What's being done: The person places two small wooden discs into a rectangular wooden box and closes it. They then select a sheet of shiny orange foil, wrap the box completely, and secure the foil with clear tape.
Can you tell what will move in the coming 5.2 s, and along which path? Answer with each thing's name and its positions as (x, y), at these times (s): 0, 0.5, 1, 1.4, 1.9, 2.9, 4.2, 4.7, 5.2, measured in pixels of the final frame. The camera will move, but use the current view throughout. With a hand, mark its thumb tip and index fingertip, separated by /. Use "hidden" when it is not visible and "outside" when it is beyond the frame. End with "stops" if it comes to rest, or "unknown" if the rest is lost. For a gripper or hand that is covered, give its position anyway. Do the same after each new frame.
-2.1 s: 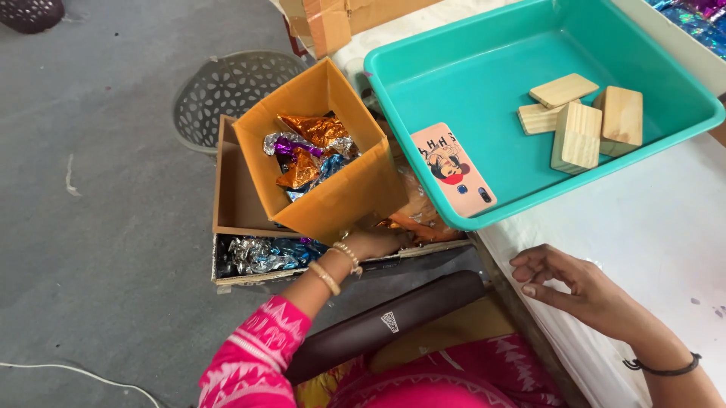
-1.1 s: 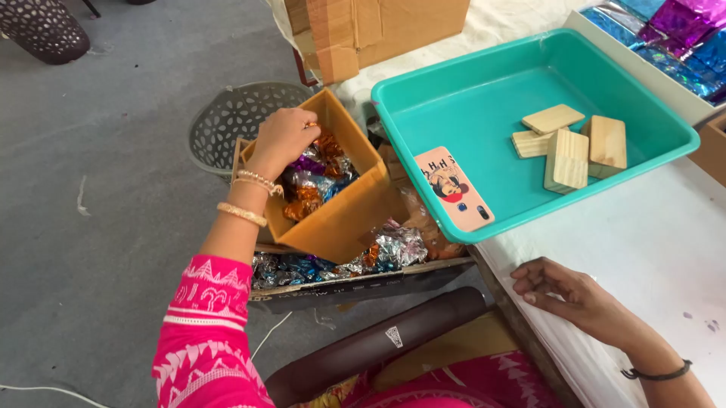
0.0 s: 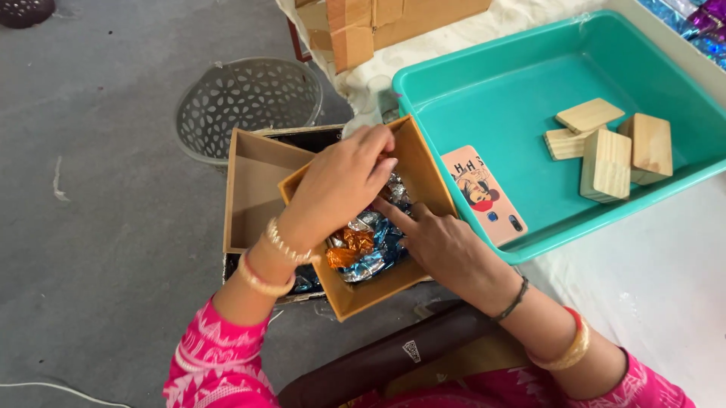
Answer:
orange and silver foil sheet: (351, 246) (376, 227) (389, 221) (390, 222) (456, 195) (542, 276) outside outside outside
left hand: (393, 163)/(384, 154) (356, 237)/(353, 239) (380, 222)/(372, 200) (364, 237)/(384, 197) (351, 224)/(378, 186) (368, 253)/(377, 209) unknown
right hand: (403, 244)/(378, 192) (407, 239)/(394, 208) (409, 238)/(402, 203) (403, 236)/(410, 225) (478, 219)/(477, 213) (562, 293)/(575, 292) outside outside outside

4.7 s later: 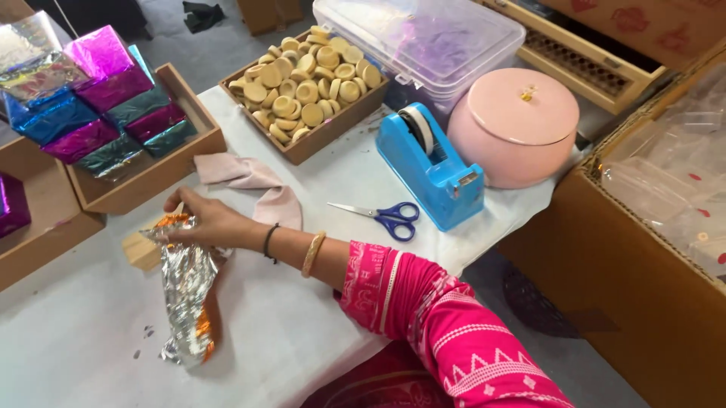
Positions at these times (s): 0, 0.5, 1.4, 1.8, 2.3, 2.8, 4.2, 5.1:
orange and silver foil sheet: (188, 289) (236, 261) (224, 274) (241, 260) (238, 267) (229, 263) (216, 244) (239, 265)
right hand: (165, 235)/(172, 208) (219, 186)/(225, 182) (230, 209)/(231, 207) (234, 196)/(234, 188) (217, 204)/(216, 189) (232, 173)/(231, 178) (193, 192)/(190, 178) (211, 260)/(211, 221)

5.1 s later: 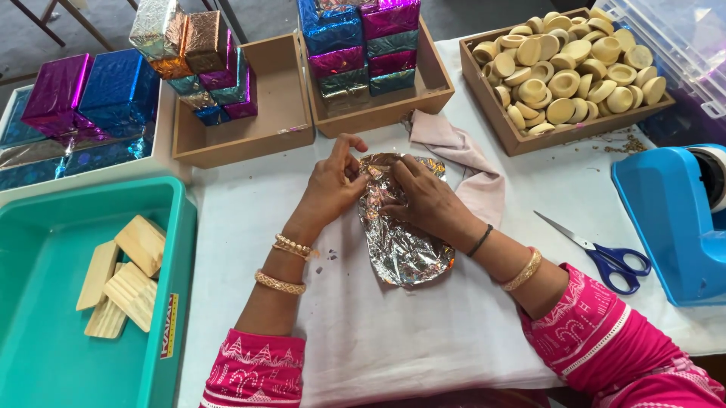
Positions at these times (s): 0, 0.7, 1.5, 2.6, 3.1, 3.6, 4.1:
orange and silver foil sheet: (406, 224) (410, 233) (414, 236) (416, 237) (405, 226) (410, 222) (401, 212)
left hand: (366, 174)/(361, 148) (367, 194)/(364, 164) (373, 184)/(371, 160) (377, 202)/(370, 173) (390, 183)/(371, 152) (388, 190)/(376, 157) (375, 174)/(366, 172)
right hand: (381, 212)/(392, 174) (381, 211)/(392, 204) (400, 229)/(386, 191) (400, 180)/(403, 166) (397, 167)/(399, 162) (409, 150)/(417, 150) (417, 141)/(421, 142)

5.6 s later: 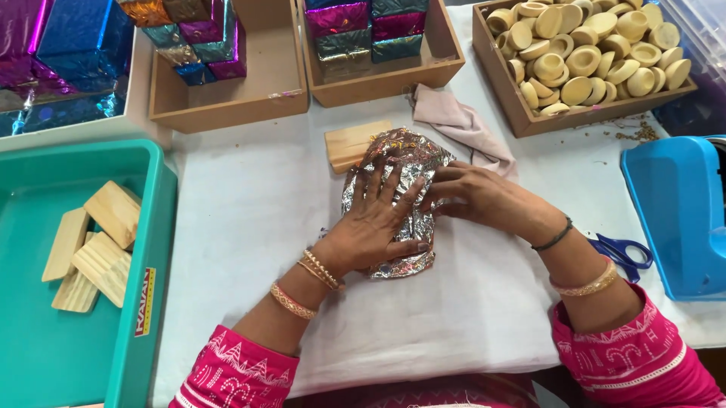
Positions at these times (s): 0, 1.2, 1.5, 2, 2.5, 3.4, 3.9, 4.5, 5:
orange and silver foil sheet: (395, 202) (402, 200) (401, 204) (404, 211) (399, 210) (409, 211) (405, 211) (406, 209) (421, 210)
left hand: (428, 244)/(422, 178) (414, 219)/(416, 178) (416, 222)/(416, 178) (412, 225)/(413, 194) (437, 254)/(428, 186) (444, 262)/(476, 254) (444, 265)/(448, 260) (445, 271)/(454, 266) (455, 282)/(464, 283)
right hand: (436, 217)/(424, 204) (448, 241)/(443, 229) (451, 257)/(444, 234) (462, 279)/(454, 273) (443, 199)/(445, 168) (460, 180)/(463, 167) (459, 181)/(459, 172) (456, 186)/(455, 175) (473, 169)/(471, 161)

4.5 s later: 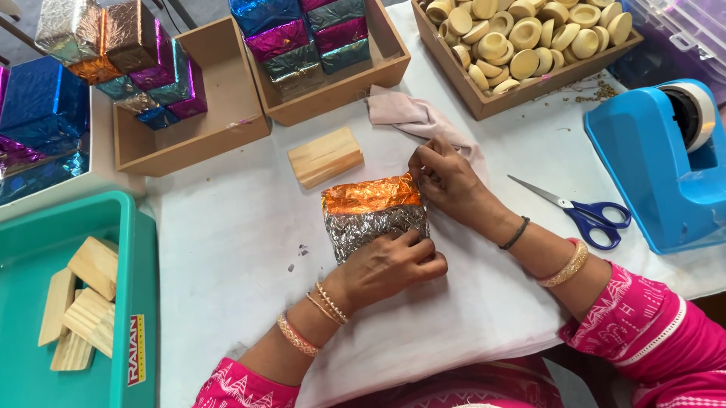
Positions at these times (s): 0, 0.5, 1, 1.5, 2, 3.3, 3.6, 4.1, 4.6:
orange and silver foil sheet: (375, 213) (391, 212) (395, 211) (391, 200) (394, 218) (381, 212) (385, 214) (390, 225) (384, 227)
left hand: (423, 268)/(430, 261) (435, 276)/(443, 276) (421, 256)/(402, 189) (414, 254)/(389, 195) (406, 284)/(387, 197) (383, 219)/(400, 192) (402, 235)/(390, 186) (401, 239)/(399, 202) (397, 241)/(392, 198)
right hand: (421, 181)/(417, 172) (434, 162)/(431, 155) (418, 159)/(426, 145) (426, 174)/(423, 158) (411, 230)/(392, 185) (435, 258)/(389, 194) (443, 230)/(413, 185) (414, 146)/(416, 131) (321, 185)/(304, 151)

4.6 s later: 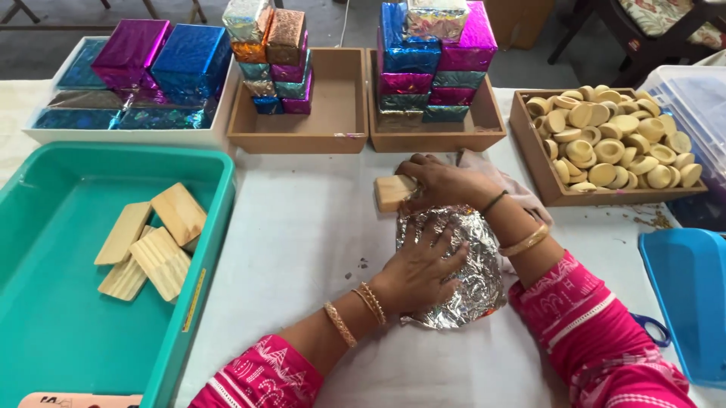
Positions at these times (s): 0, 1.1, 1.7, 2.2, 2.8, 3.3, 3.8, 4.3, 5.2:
orange and silver foil sheet: (450, 265) (451, 266) (457, 260) (451, 250) (450, 248) (450, 250) (465, 256) (466, 270) (468, 270)
small rectangular wooden box: (404, 192) (406, 198) (457, 208) (452, 227) (456, 238) (451, 242) (463, 241) hidden hidden
left hand: (459, 282)/(465, 242) (461, 284)/(467, 243) (456, 286)/(453, 223) (419, 257)/(425, 182) (417, 201)/(400, 156) (417, 200)/(415, 190) (436, 192)/(434, 189) (432, 259)/(454, 244) (464, 263)/(466, 220)
right hand: (406, 209)/(399, 174) (399, 209)/(399, 180) (458, 220)/(467, 190) (452, 251)/(454, 214) (458, 266)/(460, 215) (462, 271)/(453, 221) (492, 210)/(503, 166) (493, 255)/(491, 241) (486, 275)/(485, 264)

